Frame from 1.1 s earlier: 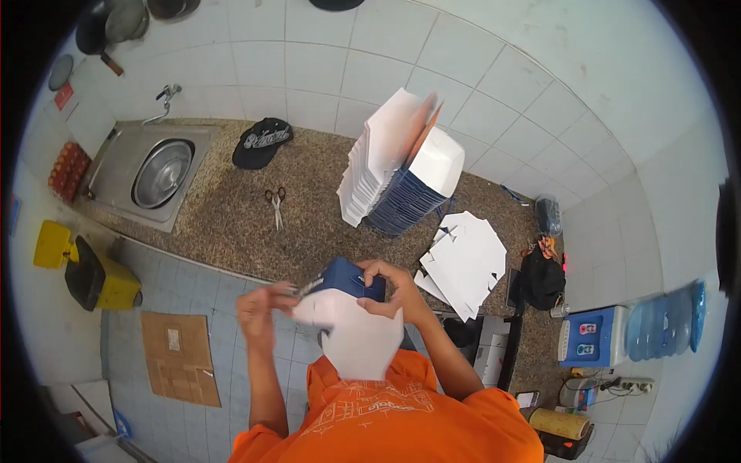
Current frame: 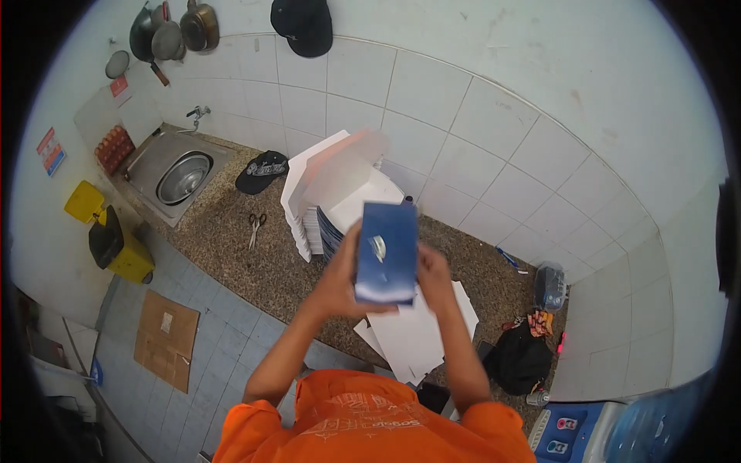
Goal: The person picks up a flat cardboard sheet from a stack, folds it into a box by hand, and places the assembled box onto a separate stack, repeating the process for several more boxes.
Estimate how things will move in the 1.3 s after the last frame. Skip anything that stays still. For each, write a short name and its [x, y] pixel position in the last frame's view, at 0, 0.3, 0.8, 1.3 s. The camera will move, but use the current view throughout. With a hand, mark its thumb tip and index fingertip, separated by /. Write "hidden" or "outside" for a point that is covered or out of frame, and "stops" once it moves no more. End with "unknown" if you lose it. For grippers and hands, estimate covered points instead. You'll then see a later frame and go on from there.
blue and white cardboard box: [376, 231] [340, 202] [357, 195] [350, 197]
left hand: [387, 302]/[365, 230] [367, 256]/[347, 211] [349, 245]/[340, 240] [349, 245]/[336, 240]
right hand: [404, 254]/[396, 255] [371, 190]/[372, 177] [385, 181]/[391, 171] [352, 248]/[354, 237]

